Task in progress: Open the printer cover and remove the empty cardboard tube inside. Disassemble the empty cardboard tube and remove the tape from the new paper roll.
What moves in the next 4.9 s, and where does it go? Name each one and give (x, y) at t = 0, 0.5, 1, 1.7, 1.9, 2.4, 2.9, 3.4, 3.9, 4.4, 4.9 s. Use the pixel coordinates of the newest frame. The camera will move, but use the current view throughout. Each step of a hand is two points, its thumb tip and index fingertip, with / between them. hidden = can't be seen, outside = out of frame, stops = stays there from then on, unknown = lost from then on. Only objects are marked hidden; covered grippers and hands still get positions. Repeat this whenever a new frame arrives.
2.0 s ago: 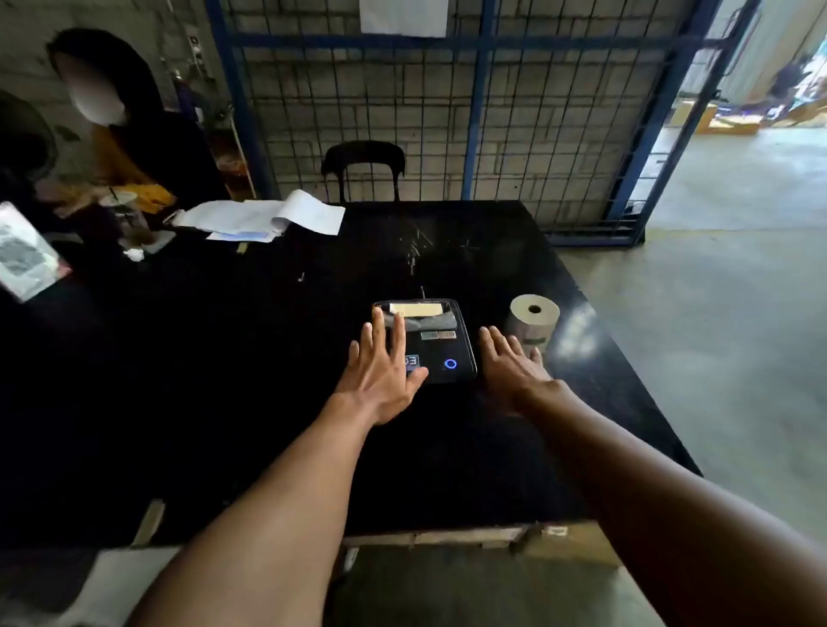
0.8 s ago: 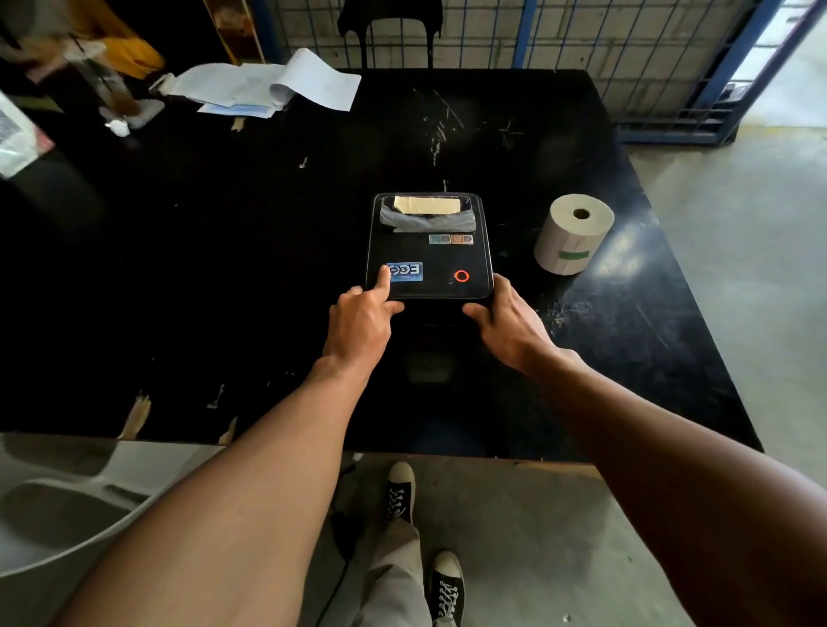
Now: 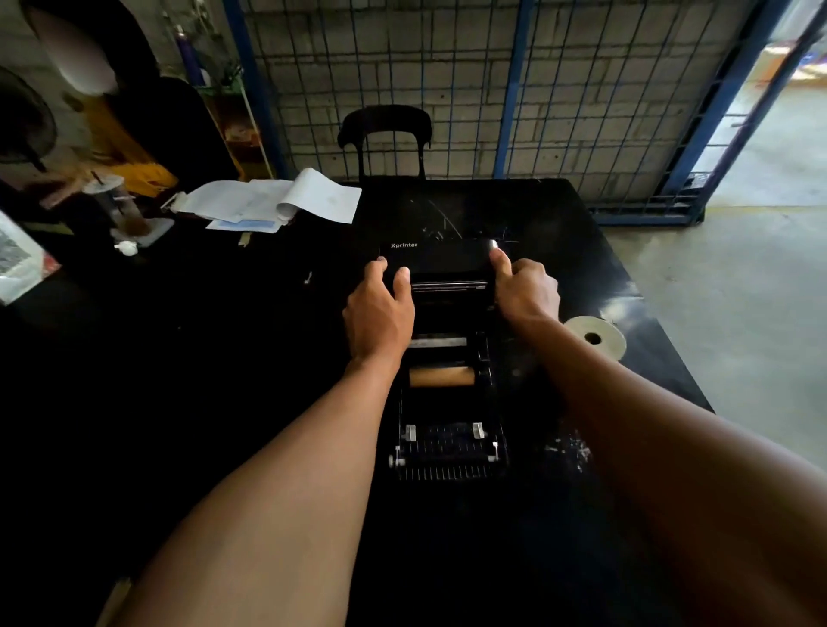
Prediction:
brown cardboard tube: (442, 376) (442, 376) (442, 376) (440, 375) (442, 366) (468, 393) (530, 525) (589, 548) (603, 511) (606, 485) (617, 492)
black plastic spindle rod: hidden hidden hidden hidden hidden hidden hidden (611, 528) (623, 500) (623, 469) (633, 469)
black plastic guide plate: hidden hidden hidden (476, 370) (480, 361) (521, 402) (595, 557) (715, 550) (712, 523) hidden hidden
black plastic guide plate: hidden hidden hidden (403, 371) (405, 362) (420, 368) (465, 500) (534, 525) (552, 488) (551, 472) (562, 479)
left hand: (402, 267)/(382, 259) (395, 252)/(383, 242) (394, 368)/(383, 324) (411, 386)/(401, 370) (411, 373)/(404, 359) (428, 376)/(436, 384) (517, 506)/(493, 506) (582, 528)/(553, 528) (597, 490)/(568, 492) (591, 468)/(573, 473) (576, 475)/(587, 494)
right hand: (498, 246)/(497, 282) (488, 242)/(494, 271) (486, 339)/(494, 328) (469, 389)/(474, 365) (471, 376)/(474, 361) (509, 384)/(503, 390) (575, 518)/(563, 522) (680, 551)/(708, 554) (689, 533)/(715, 520) (625, 483)/(620, 498) (655, 479)/(642, 486)

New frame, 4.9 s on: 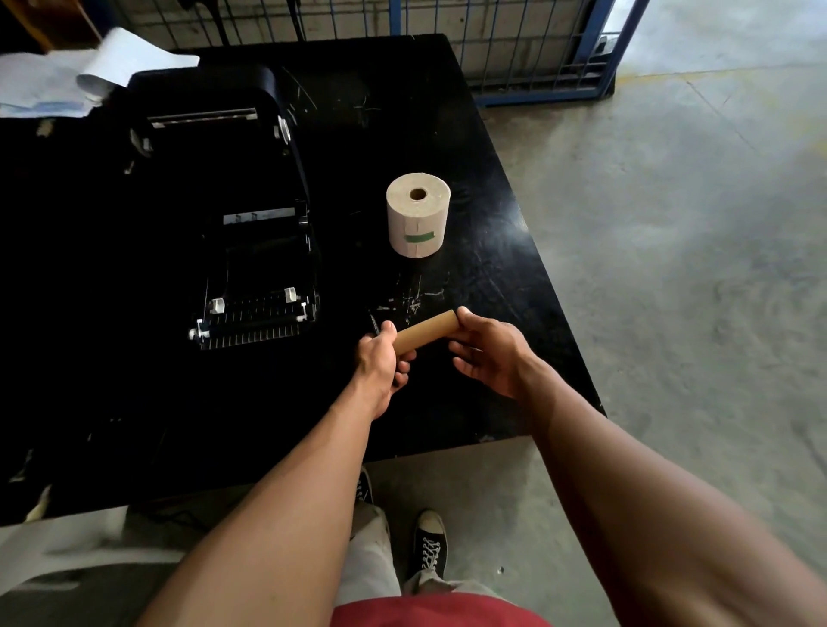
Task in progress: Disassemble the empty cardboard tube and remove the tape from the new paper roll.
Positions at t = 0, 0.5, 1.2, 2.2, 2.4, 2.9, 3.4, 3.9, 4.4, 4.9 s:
brown cardboard tube: (424, 332) (401, 334) (393, 339) (432, 366) stops
white paper roll: (417, 215) (417, 215) (417, 215) (417, 215) (417, 215) (417, 215) (417, 215) (422, 209) (418, 220) (440, 225)
green tape strip: (420, 237) (420, 237) (420, 237) (420, 237) (420, 237) (420, 237) (420, 237) (419, 233) (417, 229) (445, 212)
black plastic spindle rod: (460, 317) (524, 327) (480, 365) (474, 373) stops
black plastic guide plate: (375, 328) (353, 328) (345, 335) (377, 363) (383, 364) (384, 360) hidden hidden hidden hidden
left hand: (386, 322)/(401, 339) (364, 324)/(373, 338) (356, 329)/(365, 348) (380, 357)/(384, 357) (387, 379)/(368, 356) (385, 367)/(361, 345) (403, 233)/(395, 204) (432, 223)/(418, 197) (424, 201)/(413, 203) (428, 161)/(429, 190)
right hand: (453, 314)/(446, 324) (536, 297)/(524, 293) (460, 318)/(476, 316) (414, 361)/(439, 353) (415, 363)/(439, 350) (417, 343)/(442, 344) (449, 262)/(453, 249) (446, 249)/(442, 242) (443, 254)/(435, 195) (447, 266)/(462, 203)

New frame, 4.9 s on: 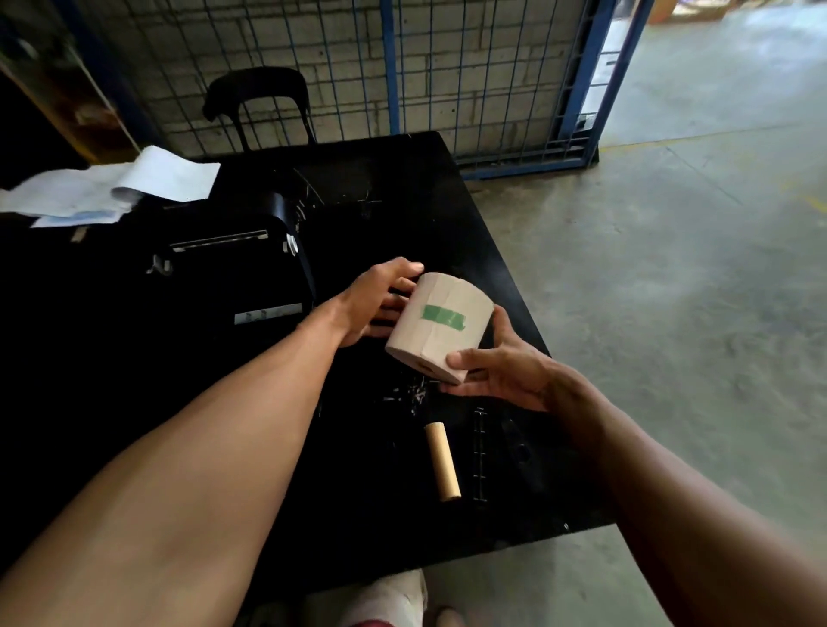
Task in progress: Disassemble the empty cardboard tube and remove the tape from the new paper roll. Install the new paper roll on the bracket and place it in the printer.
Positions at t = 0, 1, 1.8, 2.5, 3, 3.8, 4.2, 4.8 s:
white paper roll: (439, 327) (377, 324) (380, 323) (407, 320) (412, 340) (409, 323) (397, 337) (383, 362)
green tape strip: (443, 317) (376, 291) (374, 292) (402, 283) (451, 290) (464, 341) stops
left hand: (424, 275)/(427, 295) (311, 270)/(366, 311) (357, 283)/(369, 283) (390, 284)/(396, 283) (391, 310)/(394, 311) (383, 294)/(396, 302) (357, 299)/(390, 317) (357, 332)/(374, 346)
right hand: (447, 372)/(459, 305) (371, 329)/(392, 323) (379, 309)/(378, 297) (419, 276)/(419, 280) (461, 294)/(461, 298) (455, 312)/(454, 327) (412, 335)/(412, 343) (438, 341)/(427, 363)

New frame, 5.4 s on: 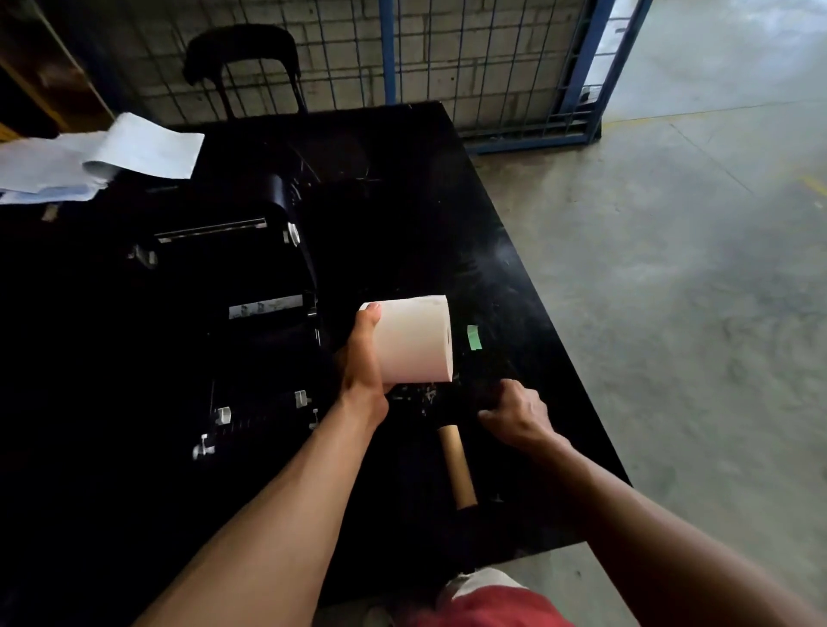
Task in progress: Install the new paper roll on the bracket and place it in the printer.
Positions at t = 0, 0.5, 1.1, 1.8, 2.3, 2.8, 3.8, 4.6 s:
white paper roll: (410, 340) (407, 330) (404, 347) (428, 349) (438, 336) (441, 337) (425, 340) (432, 332)
black plastic spindle rod: (496, 459) (515, 299) (460, 343) (471, 346) (479, 333) (486, 335) (475, 337) hidden
black plastic guide plate: (541, 459) (541, 459) hidden hidden hidden (498, 320) (467, 327) (477, 323)
left hand: (380, 308)/(400, 318) (371, 297)/(392, 311) (373, 308)/(387, 328) (401, 310)/(410, 334) (414, 300)/(421, 326) (417, 297)/(422, 321) (396, 301)/(414, 315) (408, 293)/(419, 320)
right hand: (480, 411)/(492, 404) (554, 275)/(566, 278) (470, 328)/(478, 338) (506, 437)/(511, 414) (515, 437)/(524, 423) (488, 319)/(494, 302) (472, 327)/(470, 313) (469, 305)/(468, 322)

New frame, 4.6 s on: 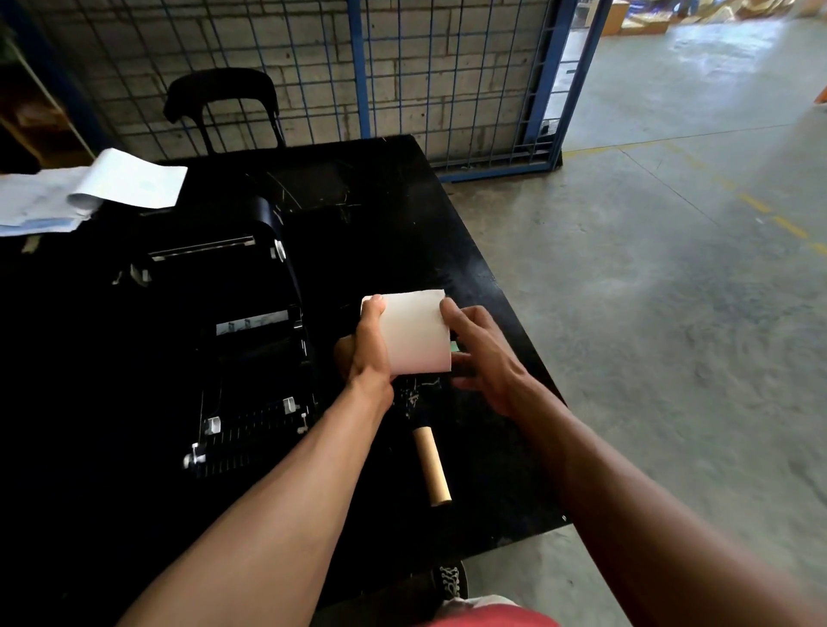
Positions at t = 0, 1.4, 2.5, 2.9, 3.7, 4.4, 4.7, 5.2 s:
white paper roll: (411, 332) (416, 315) (370, 328) (360, 361) (390, 340) (380, 308) (408, 297) (364, 341)
black plastic guide plate: (451, 323) (451, 284) (418, 291) (408, 323) (451, 298) (437, 264) (400, 276) (338, 296)
black plastic guide plate: hidden (333, 303) (311, 330) (301, 365) (340, 379) (306, 310) (344, 297) (290, 351)
left hand: (387, 298)/(398, 323) (347, 297)/(346, 322) (299, 333)/(305, 327) (287, 380)/(289, 358) (333, 333)/(338, 345) (349, 294)/(312, 299) (325, 295)/(359, 276) (321, 334)/(301, 331)
right hand: (442, 304)/(443, 322) (423, 279)/(436, 301) (375, 286)/(399, 304) (364, 320)/(390, 336) (402, 292)/(430, 299) (392, 271)/(398, 274) (429, 255)/(416, 277) (393, 293)/(375, 309)

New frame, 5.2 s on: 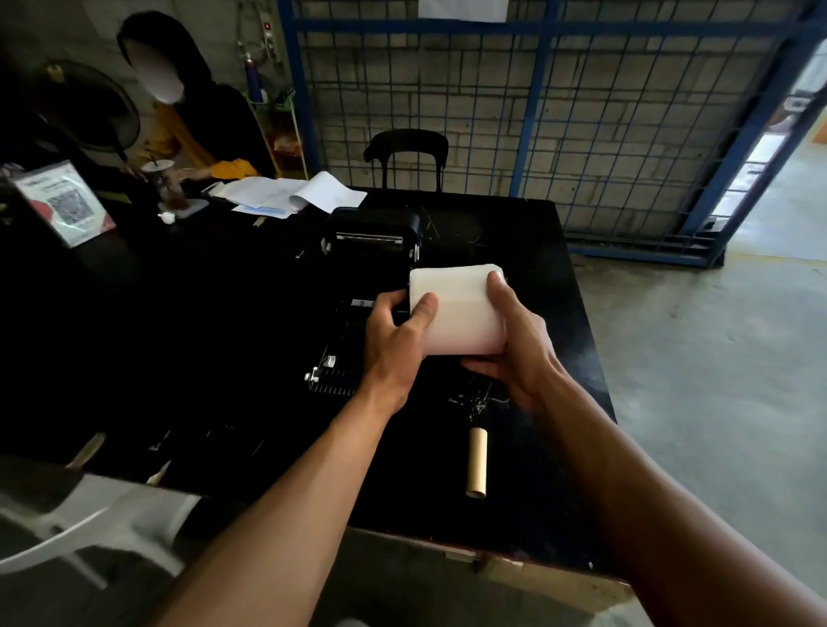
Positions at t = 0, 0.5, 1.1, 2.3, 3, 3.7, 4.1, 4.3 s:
white paper roll: (456, 310) (356, 299) (320, 275) (325, 258) (336, 271) (354, 294) (362, 306) (364, 309)
black plastic guide plate: (449, 279) (404, 282) (355, 262) (356, 241) (369, 273) (387, 287) (396, 294) (398, 296)
black plastic guide plate: (407, 300) (342, 299) (283, 299) (289, 287) hidden hidden hidden hidden
left hand: (431, 292)/(418, 291) (327, 274)/(326, 279) (287, 257)/(298, 267) (300, 249)/(314, 250) (310, 247)/(316, 258) (338, 273)/(344, 286) (347, 290)/(348, 299) (349, 293)/(349, 302)
right hand: (487, 279)/(471, 297) (373, 284)/(390, 294) (357, 267)/(358, 266) (346, 258)/(354, 241) (381, 276)/(372, 269) (367, 288)/(376, 298) (377, 300)/(387, 303) (379, 303)/(392, 306)

